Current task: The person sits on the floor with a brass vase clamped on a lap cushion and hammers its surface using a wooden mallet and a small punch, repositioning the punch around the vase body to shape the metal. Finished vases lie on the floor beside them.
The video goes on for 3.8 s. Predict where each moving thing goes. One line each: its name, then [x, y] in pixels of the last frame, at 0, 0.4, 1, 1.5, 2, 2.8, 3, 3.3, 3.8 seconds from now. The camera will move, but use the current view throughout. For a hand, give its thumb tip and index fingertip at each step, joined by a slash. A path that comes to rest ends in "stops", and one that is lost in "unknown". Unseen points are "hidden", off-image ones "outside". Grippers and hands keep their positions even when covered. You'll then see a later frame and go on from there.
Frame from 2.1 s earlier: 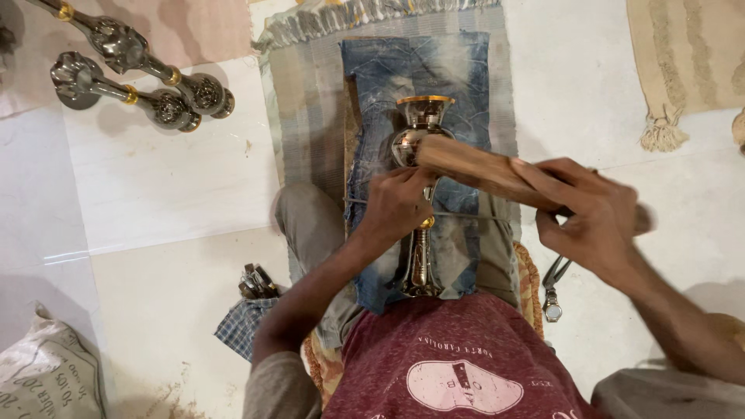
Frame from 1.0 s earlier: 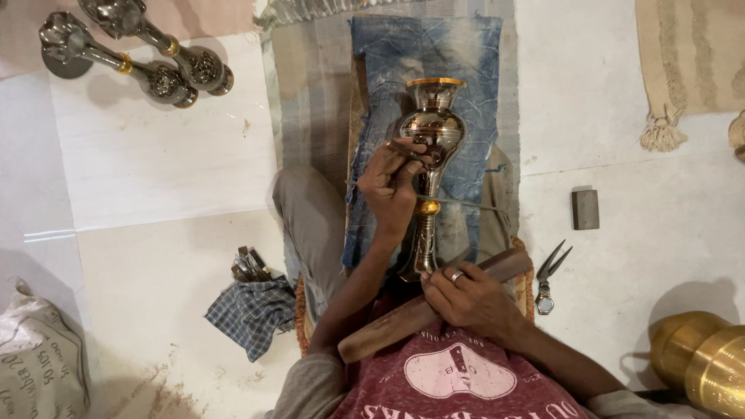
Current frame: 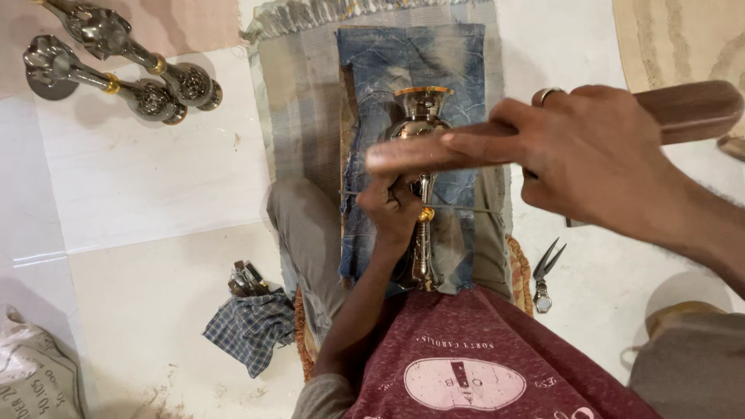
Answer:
wooden mallet stick: [556, 130] [486, 149] [541, 167] [532, 217] [521, 179] [501, 183] [516, 194] [517, 191] [537, 180]
small metal punch: hidden hidden hidden [436, 168] [408, 164] hidden hidden hidden [438, 158]
left hand: [397, 176]/[408, 160] [398, 176]/[400, 158] [404, 183]/[409, 158] [414, 174]/[444, 164] [394, 177]/[407, 150] [399, 178]/[399, 153] [403, 180]/[407, 167] [403, 179]/[412, 168] [419, 172]/[438, 154]
right hand: [548, 165]/[466, 146] [502, 167]/[440, 130] [539, 186]/[483, 154] [514, 229]/[521, 202] [528, 214]/[537, 164] [509, 200]/[484, 155] [500, 206]/[473, 183] [510, 204]/[482, 177] [524, 215]/[551, 165]

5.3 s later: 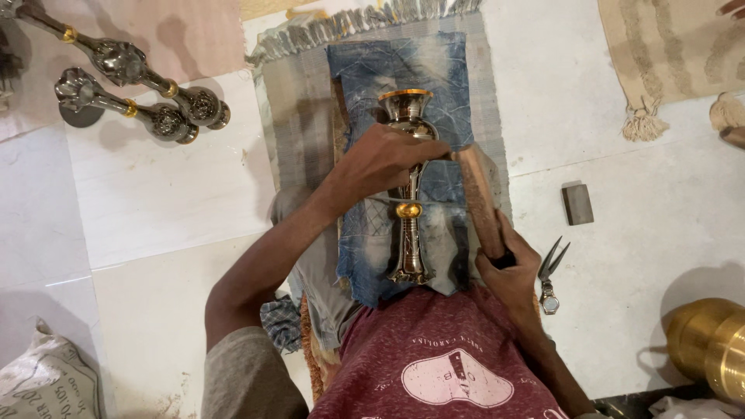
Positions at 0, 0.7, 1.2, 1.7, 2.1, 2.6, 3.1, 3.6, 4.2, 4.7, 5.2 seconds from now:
wooden mallet stick: [488, 219] [527, 196] [519, 152] [505, 151] [504, 156] [465, 240] [428, 295] [509, 185] [472, 158] [492, 153] [484, 150]
small metal punch: [438, 154] [427, 155] hidden hidden hidden [374, 151] [371, 141] [399, 126] [398, 143] hidden hidden
left hand: [415, 154]/[446, 147] [421, 155]/[435, 148] [396, 163]/[401, 144] [394, 157]/[402, 152] [393, 156]/[396, 149] [387, 144]/[374, 137] [383, 144]/[366, 126] [406, 134]/[411, 122] [393, 147]/[398, 135] [396, 150]/[401, 143] [397, 152]/[405, 143]
right hand: [480, 251]/[501, 209] [517, 226]/[519, 203] [532, 172]/[470, 146] [501, 174]/[428, 148] [490, 180]/[418, 153] [464, 257]/[451, 241] [424, 297]/[420, 259] [486, 215]/[493, 204] [485, 187]/[477, 130] [497, 178]/[428, 141] [489, 169]/[422, 144]

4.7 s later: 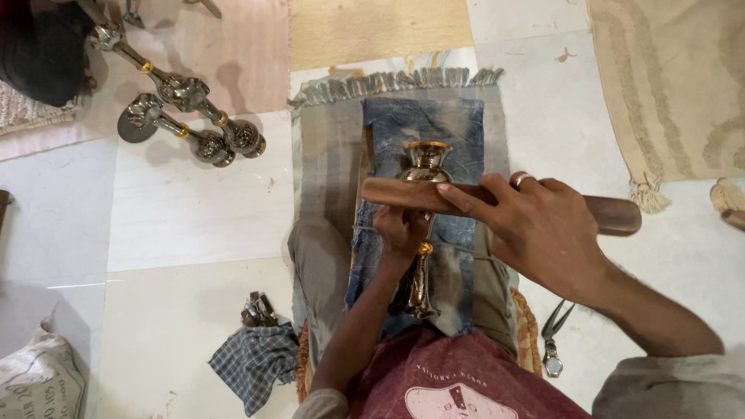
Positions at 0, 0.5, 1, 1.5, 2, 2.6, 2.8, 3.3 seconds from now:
wooden mallet stick: [501, 204] [494, 200] [498, 203] [485, 201] [498, 227] [497, 263] [490, 263] [518, 282]
small metal punch: hidden hidden hidden [425, 200] [439, 203] [457, 205] [458, 200] [458, 215]
left hand: [412, 193]/[418, 187] [413, 195]/[421, 188] [418, 198]/[429, 185] [427, 202]/[441, 190] [431, 202]/[458, 196] [444, 202]/[467, 201] [442, 198]/[474, 193] [445, 209]/[475, 212]
right hand: [504, 227]/[443, 186] [497, 219]/[437, 189] [507, 229]/[461, 183] [505, 228]/[490, 176] [513, 264]/[516, 216] [488, 291]/[514, 252] [477, 300]/[501, 259] [491, 288]/[517, 265]

